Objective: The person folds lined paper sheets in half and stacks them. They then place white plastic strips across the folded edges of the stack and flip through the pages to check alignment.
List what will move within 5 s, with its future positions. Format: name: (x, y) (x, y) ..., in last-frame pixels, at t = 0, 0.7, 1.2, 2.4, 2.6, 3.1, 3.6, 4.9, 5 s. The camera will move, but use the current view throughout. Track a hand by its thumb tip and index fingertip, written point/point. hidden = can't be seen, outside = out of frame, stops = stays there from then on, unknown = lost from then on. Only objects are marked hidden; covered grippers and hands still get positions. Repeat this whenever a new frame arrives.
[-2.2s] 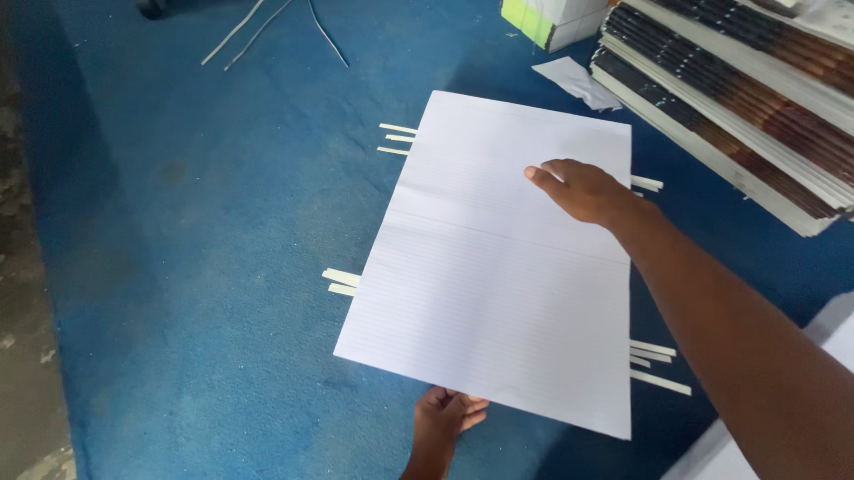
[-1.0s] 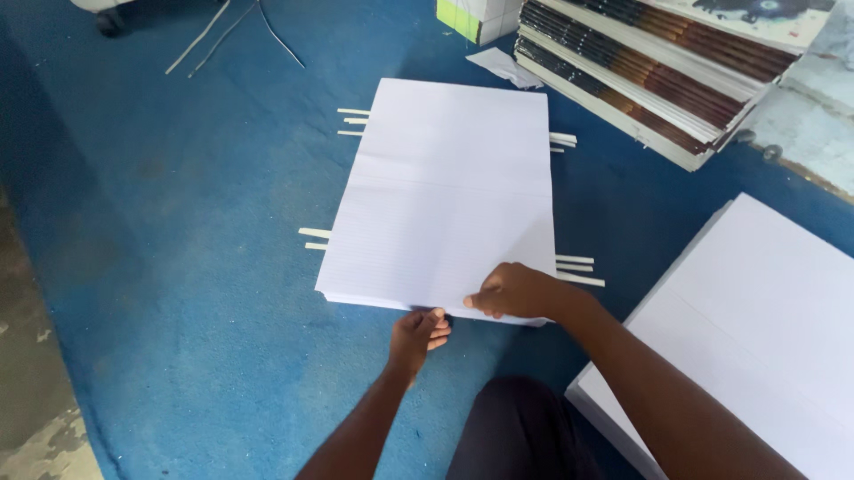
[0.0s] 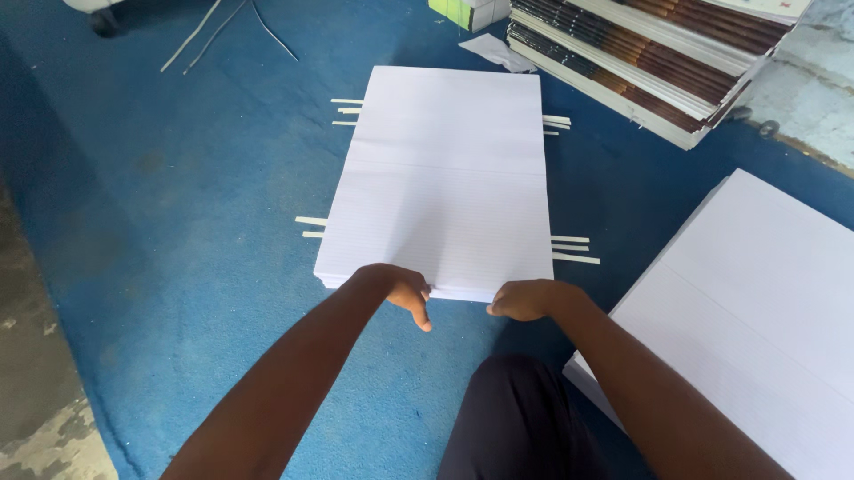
left hand: (424, 335)/(424, 298) (423, 332)/(421, 302) (423, 331)/(421, 305) (448, 319)/(442, 306) (452, 283)/(448, 283) (435, 279)/(439, 273) (343, 245)/(307, 223) (364, 236)/(342, 203) (391, 223)/(370, 194)
right hand: (490, 311)/(499, 311) (486, 315)/(503, 326) (487, 311)/(499, 320) (505, 319)/(513, 324) (519, 307)/(535, 321) (544, 285)/(541, 282) (553, 266)/(557, 289) (546, 273)/(568, 278) (555, 269)/(575, 266)

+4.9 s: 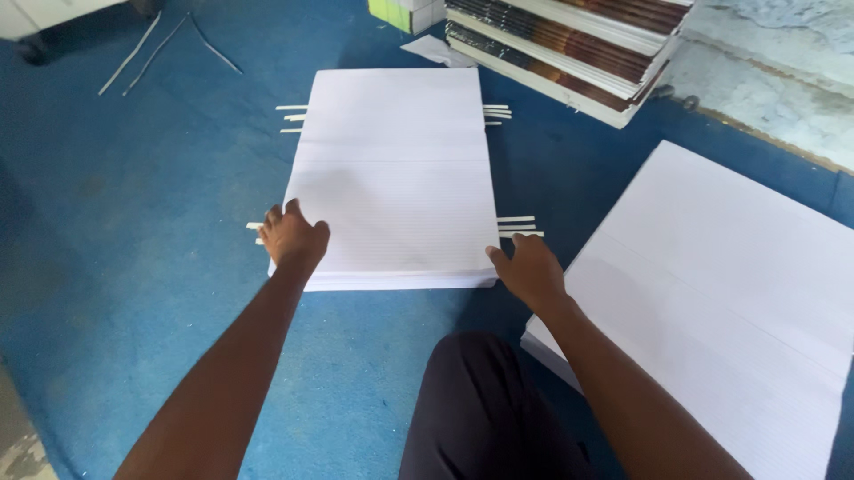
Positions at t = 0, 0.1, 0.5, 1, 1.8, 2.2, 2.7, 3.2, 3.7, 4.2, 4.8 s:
left hand: (316, 231)/(291, 201) (341, 216)/(318, 189) (486, 211)/(480, 183) (638, 294)/(640, 267) (646, 347)/(649, 333) (650, 353)/(646, 349) (704, 391)/(702, 369) (702, 392)/(704, 363) stops
right hand: (491, 250)/(513, 254) (499, 245)/(518, 242) (559, 254)/(568, 236) (651, 316)/(653, 305) (805, 387)/(800, 385) outside outside outside outside outside outside

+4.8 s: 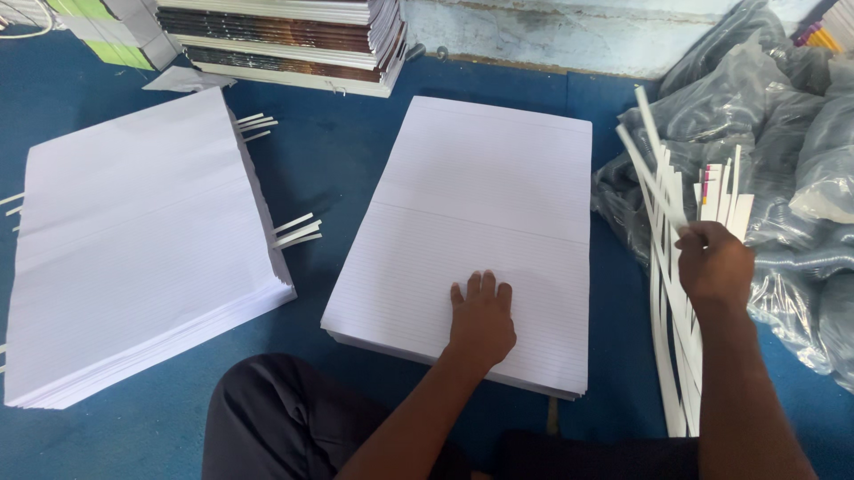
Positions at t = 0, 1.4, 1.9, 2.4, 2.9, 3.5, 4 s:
white plastic strip: (689, 240) (545, 233) (459, 215) (390, 224) (302, 233) (173, 273) (135, 292)
white plastic strip: (693, 236) (542, 230) (452, 211) (373, 223) (275, 236) (139, 270) (112, 283)
left hand: (505, 315)/(500, 289) (517, 216)/(529, 216) (426, 196)/(431, 203) (330, 209)/(333, 221) (205, 232)/(209, 240) (8, 292)/(14, 306) outside
right hand: (686, 230)/(687, 231) (558, 252)/(566, 235) (557, 259)/(567, 248) (534, 262)/(544, 255) (458, 230)/(462, 238) (340, 219)/(355, 235) (289, 218)/(303, 229)

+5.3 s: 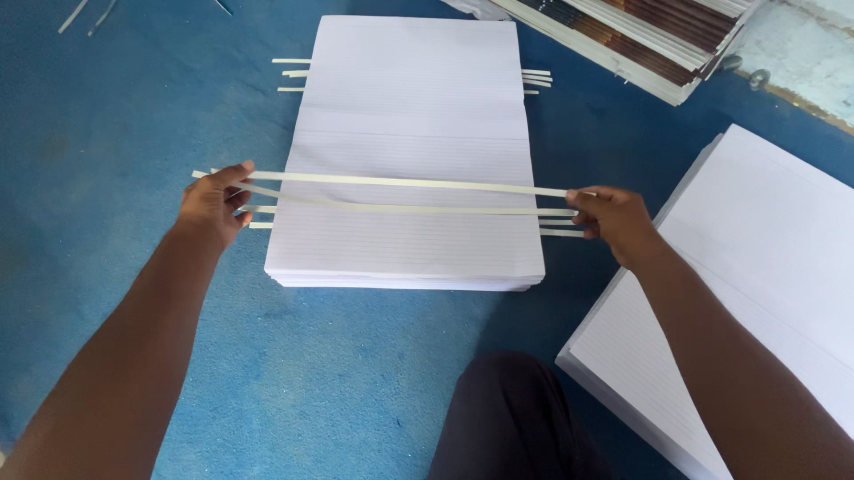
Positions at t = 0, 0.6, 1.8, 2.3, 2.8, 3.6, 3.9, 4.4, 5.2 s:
white plastic strip: (394, 208) (402, 206) (409, 192) stops
white plastic strip: (400, 181) (428, 166) (431, 156) (424, 130) (421, 111) (419, 109) (425, 108) (419, 86) (421, 54)
left hand: (251, 165)/(241, 172) (226, 177)/(244, 181) (246, 158)/(240, 170) (398, 157)/(392, 134) (439, 169)/(438, 126) (438, 171)/(439, 124) (445, 166)/(437, 119) (448, 120)/(435, 96) (451, 82)/(442, 59)
right hand: (572, 195)/(570, 199) (581, 177)/(574, 188) (580, 169)/(574, 180) (569, 142)/(565, 152) (555, 120)/(552, 131) (452, 185)/(453, 155) stops

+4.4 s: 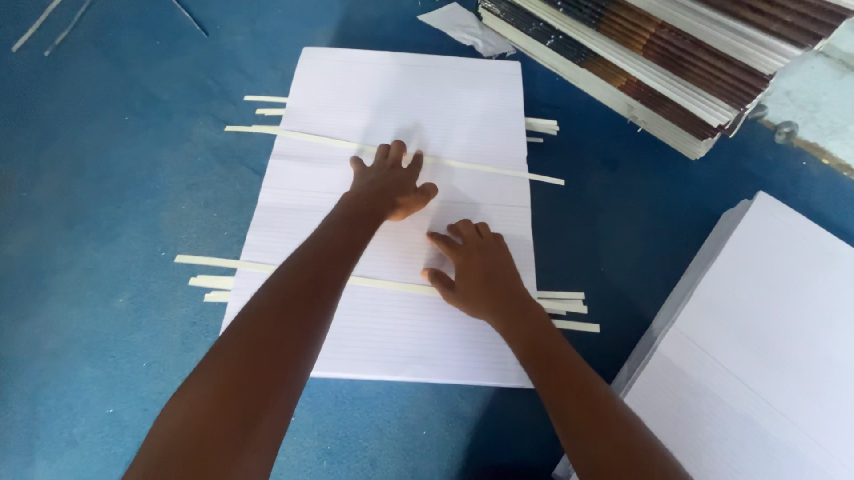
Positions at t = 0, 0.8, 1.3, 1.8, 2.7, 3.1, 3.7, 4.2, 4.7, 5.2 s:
stack of lined paper sheets: (754, 357) (754, 357) (754, 357) (754, 357) (754, 357) (754, 357) (754, 357) (721, 373) (717, 371) (715, 362)
white plastic strip: (395, 152) (400, 111) (401, 108) (402, 109) (400, 118) stops
left hand: (429, 188)/(416, 156) (435, 140)/(427, 110) (435, 134)/(428, 107) (438, 133)/(433, 99) (495, 172)/(502, 136) (598, 262)/(622, 221) (643, 383)/(642, 341) (617, 391)/(591, 338) (624, 414)/(592, 346) (619, 397)/(593, 347)
right hand: (428, 276)/(433, 236) (430, 275)/(435, 236) (429, 276)/(434, 235) (428, 279)/(436, 239) (524, 251)/(528, 230) (656, 317)/(661, 296) (792, 451)/(796, 432) outside outside outside

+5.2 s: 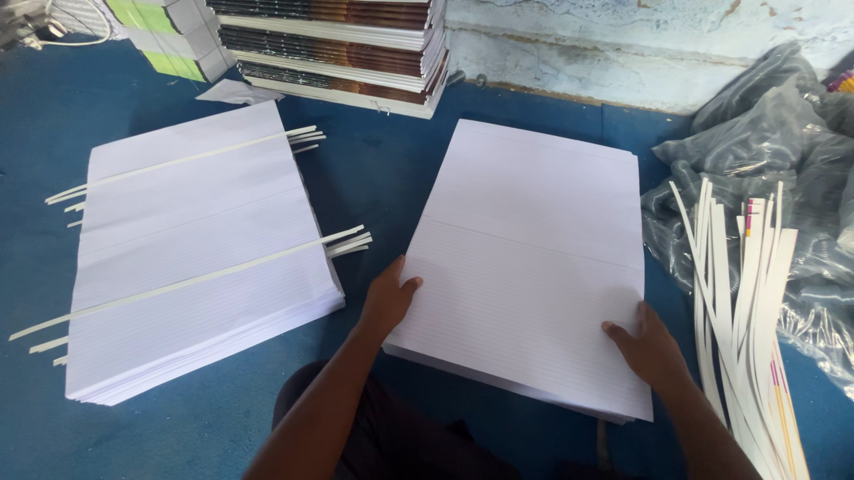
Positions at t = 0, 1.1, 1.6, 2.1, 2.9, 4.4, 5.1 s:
stack of lined paper sheets: (530, 251) (527, 244) (523, 243) (523, 244) (516, 241) (505, 239) (508, 240)
left hand: (419, 277)/(399, 256) (413, 266)/(402, 255) (415, 254)/(413, 264) (432, 287)/(397, 257) (563, 352)/(565, 334) (632, 437)/(623, 380) (622, 388)/(601, 384)
right hand: (607, 324)/(648, 307) (617, 313)/(650, 311) (624, 300)/(627, 319) (592, 325)/(640, 326) (592, 337)/(638, 320) (634, 331)/(628, 349) (661, 320)/(649, 341)

